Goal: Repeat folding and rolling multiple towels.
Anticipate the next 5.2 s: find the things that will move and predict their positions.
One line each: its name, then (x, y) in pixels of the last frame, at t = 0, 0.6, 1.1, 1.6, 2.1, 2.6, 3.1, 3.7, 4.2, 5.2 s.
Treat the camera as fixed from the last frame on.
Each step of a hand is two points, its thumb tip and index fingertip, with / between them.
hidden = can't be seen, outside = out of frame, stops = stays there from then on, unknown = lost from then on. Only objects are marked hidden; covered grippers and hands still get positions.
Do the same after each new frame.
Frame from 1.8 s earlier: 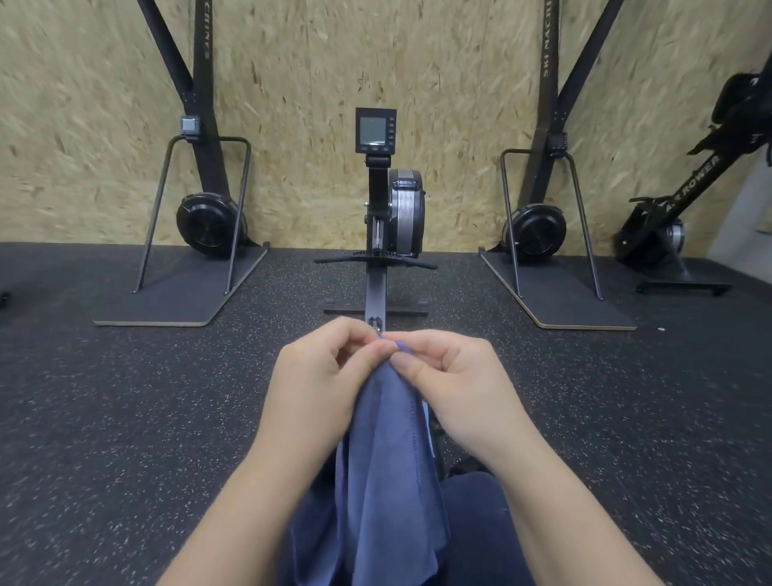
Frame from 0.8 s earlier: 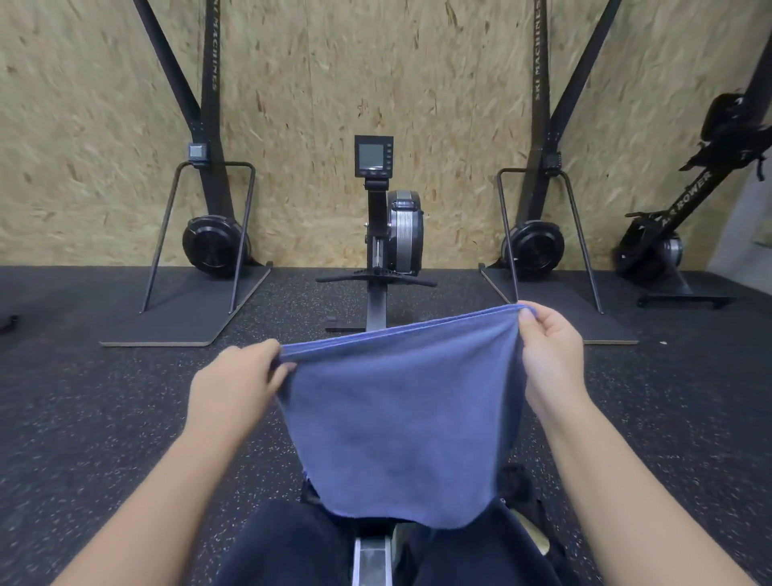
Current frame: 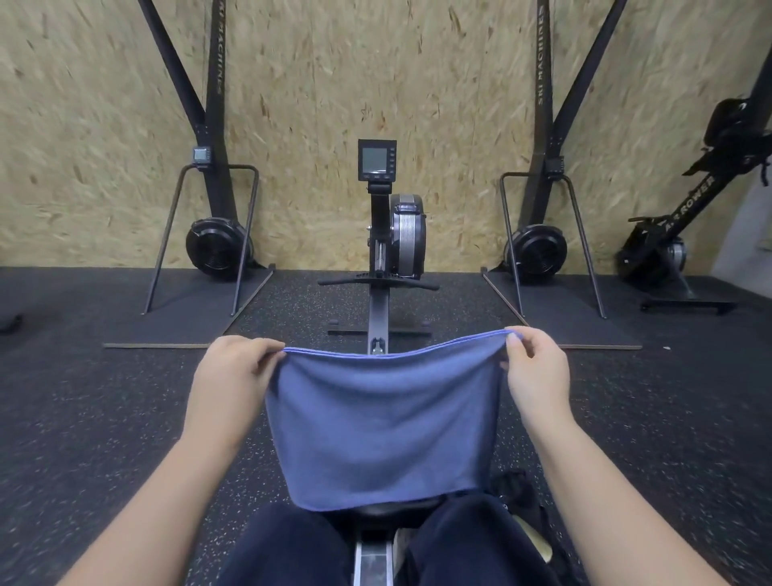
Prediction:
blue microfiber towel: (386, 425) (387, 428) (387, 450) (405, 452) (377, 468) (380, 473) (387, 481) (426, 433) (388, 429) (369, 419)
left hand: (276, 359)/(278, 351) (268, 351)/(274, 359) (284, 332)/(289, 339) (349, 373)/(364, 349) (392, 355)/(394, 343) (393, 362)/(382, 348) (393, 358)/(379, 355) (359, 385)/(351, 380) (343, 365)/(347, 352) (336, 375)/(314, 378)
right hand: (512, 336)/(502, 331) (518, 339)/(504, 334) (501, 336)/(484, 355) (432, 332)/(424, 333) (398, 349)/(382, 354) (389, 357)/(366, 365) (393, 357)/(383, 354) (459, 325)/(449, 327) (454, 336)/(448, 344) (420, 370)/(410, 361)

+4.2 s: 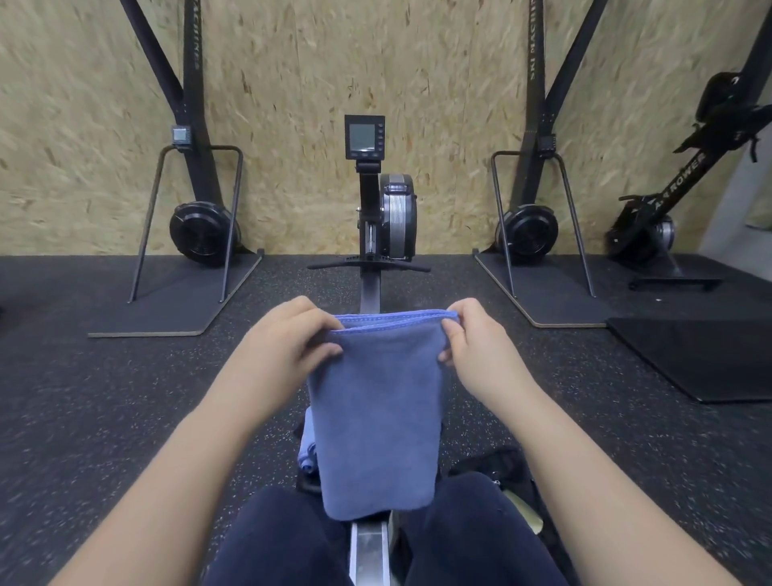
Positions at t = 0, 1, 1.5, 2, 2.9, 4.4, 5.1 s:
blue microfiber towel: (380, 413) (360, 402) (352, 369) (349, 375) (358, 356) (365, 380) (370, 411)
left hand: (332, 348)/(335, 335) (325, 359)/(302, 362) (309, 357)/(327, 332) (312, 345)/(324, 328) (334, 327)/(340, 316) (335, 338)/(344, 326) (335, 362)/(348, 354)
right hand: (447, 316)/(441, 325) (412, 352)/(401, 343) (405, 335)/(394, 324) (397, 334)/(387, 325) (396, 325)/(389, 321) (398, 336)/(390, 332) (394, 357)/(391, 356)

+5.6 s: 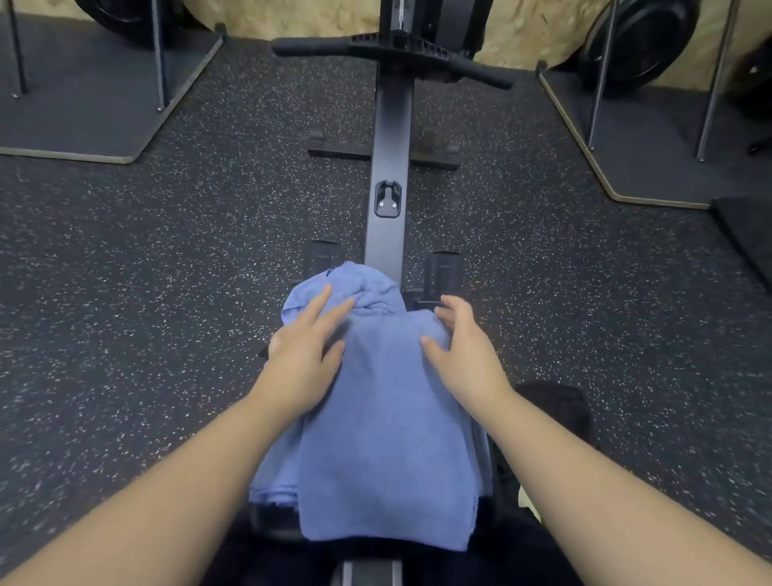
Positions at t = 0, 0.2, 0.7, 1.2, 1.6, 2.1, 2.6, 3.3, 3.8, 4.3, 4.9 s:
left hand: (342, 337)/(351, 293) (354, 405)/(367, 357) outside/(371, 473) (327, 511)/(376, 449) (333, 502)/(377, 450) (332, 528)/(372, 489) (331, 523)/(342, 507) (315, 495)/(329, 482) (305, 502)/(315, 491) (323, 498)/(298, 504) (327, 500)/(302, 489)
right hand: (424, 335)/(443, 294) (416, 392)/(421, 341) (433, 580)/(431, 484) (458, 515)/(424, 454) (455, 508)/(418, 455) (432, 542)/(412, 484) (431, 507)/(430, 497) (440, 497)/(438, 486) (461, 515)/(430, 499) (447, 503)/(450, 497) (441, 505)/(473, 515)

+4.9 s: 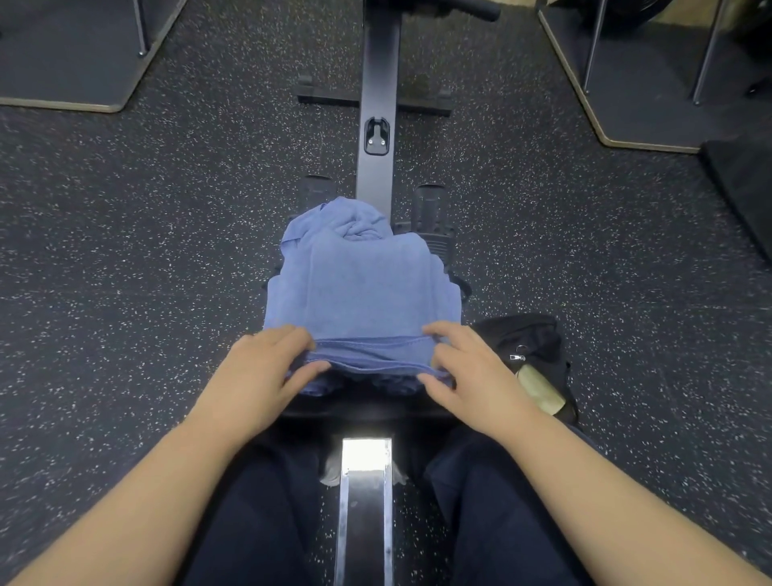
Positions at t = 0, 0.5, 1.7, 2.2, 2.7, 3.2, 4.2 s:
left hand: (325, 361)/(306, 361) (325, 366)/(311, 365) (347, 386)/(325, 368) (337, 348)/(334, 344) (330, 333)/(329, 326) (333, 318)/(316, 330) (346, 338)/(343, 325)
right hand: (418, 375)/(443, 377) (426, 385)/(439, 383) (424, 367)/(415, 368) (417, 361)/(413, 354) (420, 333)/(415, 335) (423, 346)/(412, 319) (413, 351)/(402, 326)

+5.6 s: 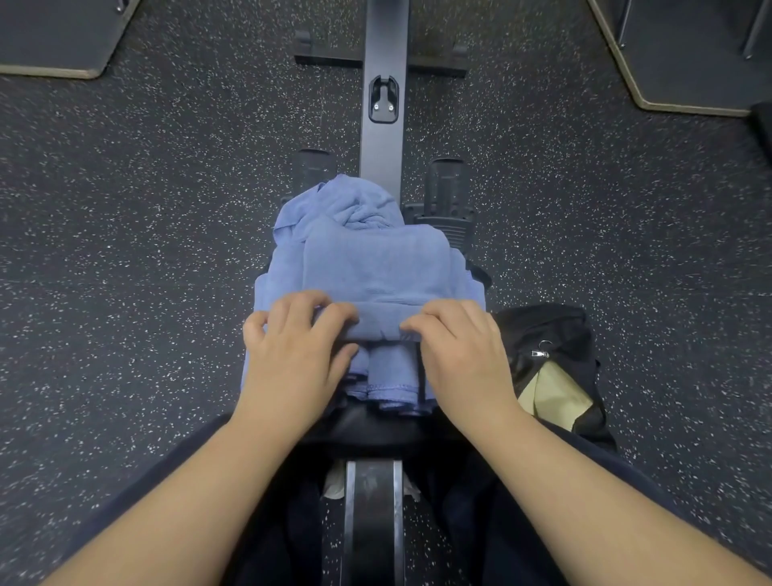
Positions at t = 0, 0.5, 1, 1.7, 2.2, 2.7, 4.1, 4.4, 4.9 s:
blue microfiber towel: (376, 290) (377, 286) (377, 282) (376, 278) (377, 282) (383, 323) (381, 318) (381, 307) (379, 301)
left hand: (351, 347)/(347, 319) (337, 319)/(344, 296) (329, 318)/(353, 283) (328, 314)/(348, 265) (323, 309)/(346, 273) (319, 368)/(355, 331) (350, 417)/(379, 334) (351, 404)/(373, 320) (361, 375)/(381, 311)
right hand: (423, 329)/(409, 323) (424, 330)/(406, 303) (428, 311)/(408, 294) (422, 306)/(409, 278) (428, 308)/(412, 280) (442, 381)/(417, 344) (434, 338)/(423, 318) (425, 354)/(409, 336) (422, 338)/(413, 309)

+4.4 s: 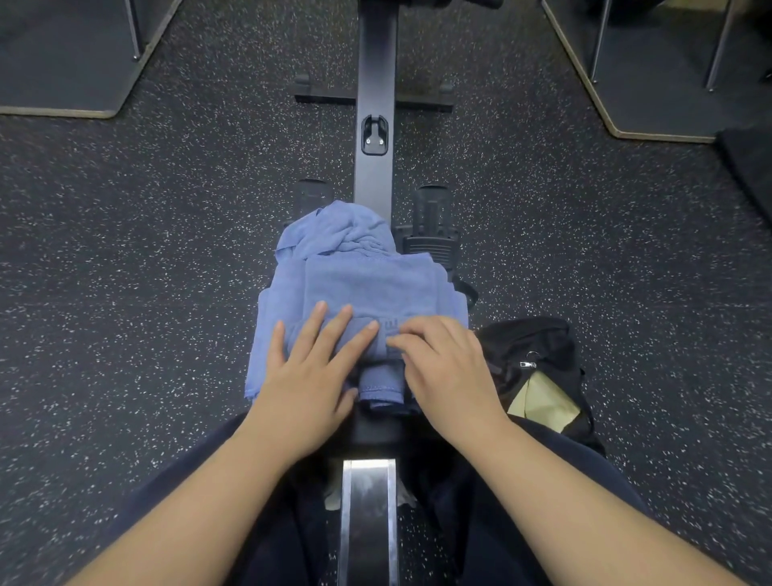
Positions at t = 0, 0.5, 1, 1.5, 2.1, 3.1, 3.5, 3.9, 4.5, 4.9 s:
blue microfiber towel: (372, 314) (369, 308) (368, 304) (374, 298) (373, 292) (361, 296) (348, 290) (336, 288) (317, 295) (303, 293)
left hand: (345, 403)/(364, 325) (353, 373)/(371, 317) (350, 376)/(368, 308) (355, 339)/(369, 283) (348, 323)/(363, 281) (341, 324)/(352, 280) (330, 313)/(305, 258) (316, 314)/(313, 281) (301, 289)/(292, 259) (300, 285)/(287, 257)
right hand: (410, 353)/(395, 338) (407, 340)/(399, 315) (407, 330)/(396, 304) (400, 337)/(392, 291) (408, 304)/(390, 280) (386, 314)/(375, 294) (391, 324)/(372, 292) (350, 324)/(361, 300) (299, 310)/(314, 275) (296, 315)/(295, 283)

